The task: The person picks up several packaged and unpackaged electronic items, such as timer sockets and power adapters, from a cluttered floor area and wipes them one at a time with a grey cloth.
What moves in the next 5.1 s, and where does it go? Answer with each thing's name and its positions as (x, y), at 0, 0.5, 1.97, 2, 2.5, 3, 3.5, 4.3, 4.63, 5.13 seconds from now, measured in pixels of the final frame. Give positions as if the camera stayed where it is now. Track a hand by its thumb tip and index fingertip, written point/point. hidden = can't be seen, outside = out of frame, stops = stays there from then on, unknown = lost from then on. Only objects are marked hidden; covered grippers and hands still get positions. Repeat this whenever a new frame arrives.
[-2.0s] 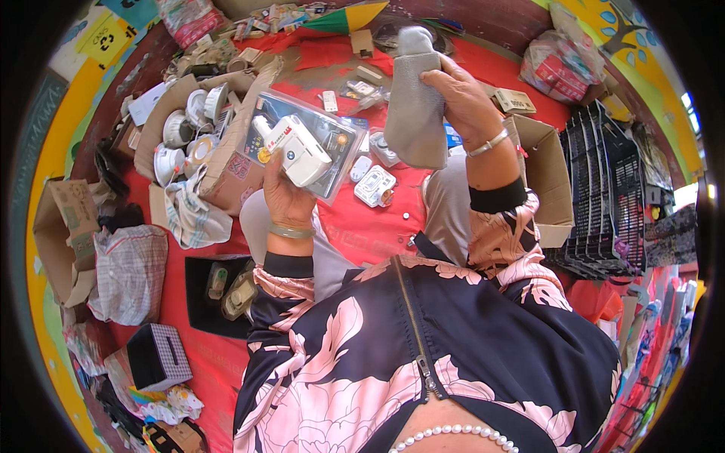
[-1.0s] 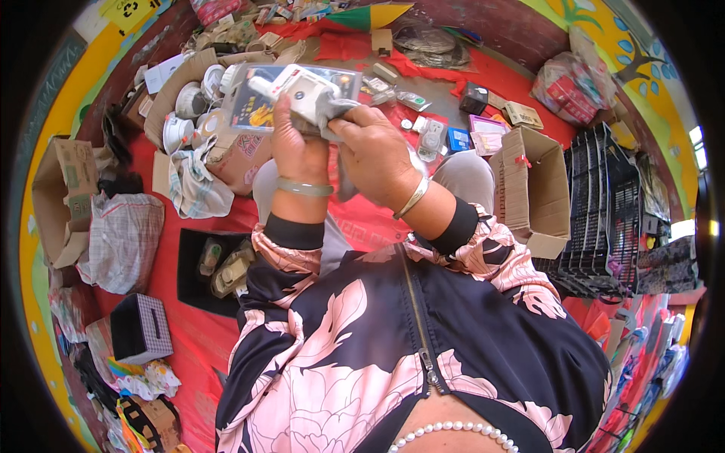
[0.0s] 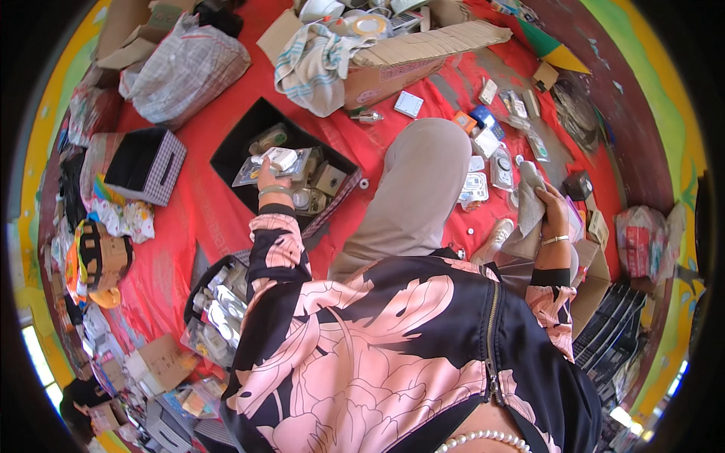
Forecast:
grey cloth: (529, 198) (561, 226) (585, 246) (585, 247) (608, 241) (559, 194) (597, 191) (595, 221) (570, 181) (564, 189)
white charger in blue blister pack: (275, 165) (297, 149) hidden hidden hidden hidden hidden hidden hidden hidden
timer socket in clear pack: (517, 171) (517, 171) (507, 178) (510, 178) (578, 179) (550, 232) (554, 219) (554, 208) (563, 225) (558, 212)
left hand: (263, 156)/(270, 154) (273, 113)/(285, 122) (497, 179)/(494, 179) (499, 181)/(495, 181) (542, 189)/(552, 174) (515, 236)/(529, 216) (510, 224)/(524, 200) (507, 216)/(521, 186) (527, 233)/(543, 202) (516, 225)/(531, 194)
right hand: (538, 186)/(535, 176) (579, 207)/(576, 196) (601, 241)/(597, 228) (601, 241)/(597, 228) (632, 254)/(632, 234) (556, 204)/(555, 187) (608, 191)/(617, 171) (617, 223)/(619, 209) (568, 199)/(575, 181) (564, 219)/(561, 205)

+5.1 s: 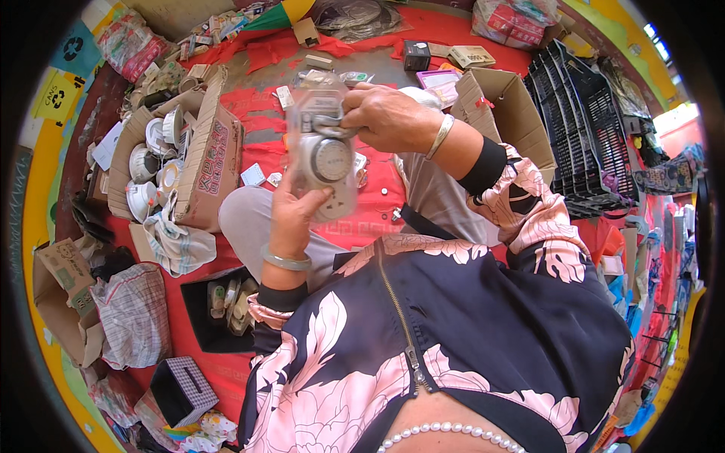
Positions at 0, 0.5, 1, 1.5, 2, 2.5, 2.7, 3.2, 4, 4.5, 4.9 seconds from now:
grey cloth: (328, 119) (354, 106) (329, 148) (281, 150) (357, 145) (247, 140) (262, 202) (383, 206) (339, 169) (279, 195) (320, 112)
timer socket in clear pack: (325, 152) (298, 139) (281, 136) (274, 121) (267, 130) (273, 113) (264, 129) (238, 152) (277, 140) (256, 143) (286, 154)
left hand: (331, 192)/(320, 155) (297, 169)/(293, 141) (260, 157)/(272, 136) (257, 155)/(274, 139) (242, 153)/(259, 133) (238, 167)/(265, 139) (239, 180)/(262, 151) (211, 166)/(228, 139) (247, 154)/(267, 130) (215, 170)/(250, 133) (224, 165)/(267, 127)
right hand: (362, 131)/(345, 128) (342, 76)/(339, 52) (325, 146)/(318, 129) (313, 177)/(292, 163) (341, 108)/(327, 95) (260, 174)/(255, 170) (266, 202)/(245, 204) (345, 195)/(331, 194) (315, 128)/(309, 122) (305, 199)/(286, 188) (333, 109)/(314, 84)

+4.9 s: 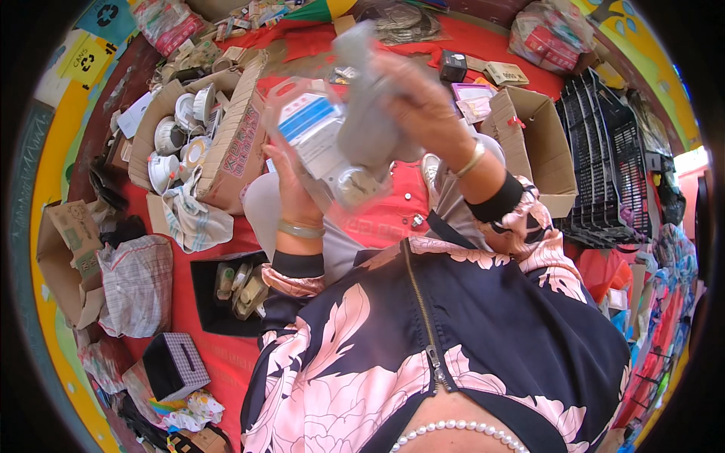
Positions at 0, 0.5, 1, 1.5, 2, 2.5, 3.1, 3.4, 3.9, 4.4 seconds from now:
grey cloth: (368, 108) (324, 147) (383, 60) (375, 66) (335, 108) (310, 144) (349, 51) (313, 124) (350, 136) (407, 129)
timer socket in clear pack: (323, 145) (362, 183) (349, 164) (358, 162) (356, 176) (295, 134) (295, 144) (300, 143) (287, 139) (274, 146)
left hand: (260, 147)/(306, 116) (326, 197)/(352, 149) (322, 185)/(359, 152) (303, 159)/(354, 148) (316, 140)/(344, 134) (266, 140)/(297, 122) (254, 139)/(293, 111) (266, 133)/(293, 109) (263, 139)/(285, 118) (237, 153)/(277, 110)
right hand: (381, 107)/(366, 79) (337, 145)/(318, 129) (395, 51)/(382, 43) (386, 57)/(376, 55) (345, 139)/(333, 135) (344, 190)/(332, 183) (384, 78)/(360, 33) (347, 141)/(327, 132) (372, 159)/(356, 147) (406, 112)/(401, 92)

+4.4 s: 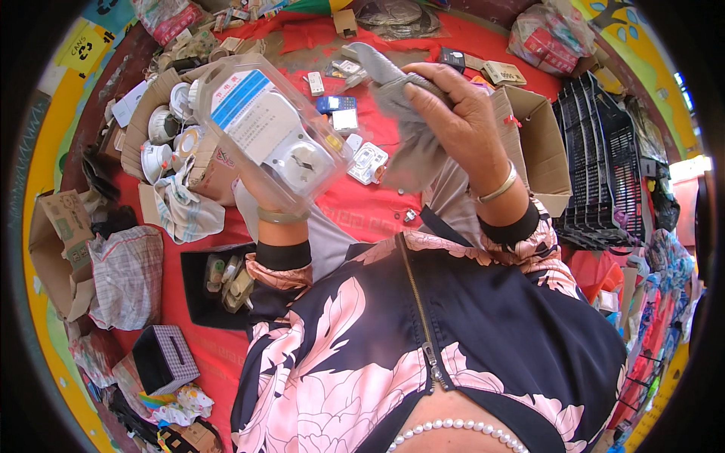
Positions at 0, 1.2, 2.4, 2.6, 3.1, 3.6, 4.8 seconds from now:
grey cloth: (406, 119) (317, 95) (375, 145) (384, 143) (411, 139) (396, 98) (402, 152)
timer socket in clear pack: (270, 131) (355, 161) (343, 98) (356, 114) (380, 128) (367, 120) (258, 275)
left hand: (232, 137)/(275, 95) (307, 140)/(349, 129) (346, 126)/(303, 87) (365, 139)/(321, 98) (367, 157)/(371, 133) (352, 135)/(363, 123) (264, 287)/(262, 281)
right hand: (405, 102)/(401, 82) (345, 110)/(333, 98) (375, 88)/(359, 92) (386, 92)/(377, 89) (411, 83)/(399, 85) (400, 75)/(389, 66) (403, 115)/(396, 116)

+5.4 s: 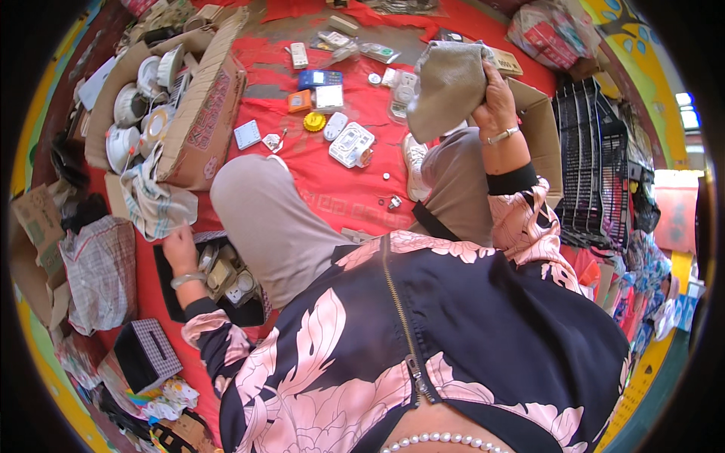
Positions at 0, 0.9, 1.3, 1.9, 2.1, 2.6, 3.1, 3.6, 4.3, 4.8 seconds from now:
grey cloth: (445, 91) (460, 95) (454, 94) (467, 64) (363, 66) (396, 108) (373, 100) (386, 119) (388, 135) (394, 125)
white square device in plastic bag: (328, 97) (329, 92) (329, 92) (364, 49) (363, 63) (360, 110) (370, 120) (359, 106) (376, 136) (366, 111)
left hand: (187, 221)/(190, 229) (342, 108)/(312, 101) (342, 106)/(314, 95) (309, 50)/(363, 44) (323, 70)/(371, 62) (321, 118)/(340, 97) (375, 136)/(344, 82) (367, 123)/(358, 99) (376, 157)/(384, 135) (359, 126)/(356, 98)
right hand: (481, 62)/(469, 56) (494, 81)/(480, 72) (485, 81)/(470, 75) (500, 62)/(479, 48) (373, 106)/(368, 62) (406, 61)/(387, 67) (362, 111)/(362, 81) (388, 80)/(382, 82) (388, 79)/(386, 88) (398, 79)/(374, 81)

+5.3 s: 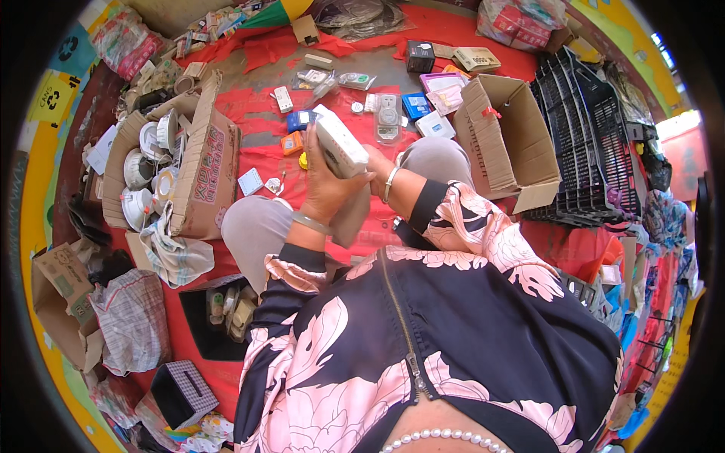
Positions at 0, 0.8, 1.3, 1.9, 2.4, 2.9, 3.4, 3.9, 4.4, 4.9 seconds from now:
grey cloth: (351, 213) (367, 165) (385, 157) (394, 158) (447, 91) (418, 130) (405, 161) (362, 167) (376, 167) (295, 148)
white square device in plastic bag: (340, 144) (343, 156) (217, 338) (264, 325) hidden hidden hidden hidden hidden hidden
timer socket in clear pack: (387, 117) (387, 117) (387, 117) (387, 117) (387, 117) (387, 117) (380, 120) (329, 127) (297, 137) (297, 119)
left hand: (369, 172)/(317, 127) (346, 181)/(306, 145) (215, 333)/(217, 333) (233, 321)/(243, 321) (236, 137)/(237, 123) (309, 141)/(310, 128) (307, 155)/(307, 139) (285, 135)/(284, 131) (265, 136)/(290, 119) (286, 143)/(294, 123)
right hand: (341, 134)/(326, 146) (362, 136)/(355, 119) (383, 114)/(375, 116) (402, 99)/(391, 104) (460, 43)/(443, 45) (404, 119)/(405, 119) (394, 135)/(394, 138) (350, 137)/(347, 137) (342, 127)/(335, 125) (302, 136)/(282, 117)

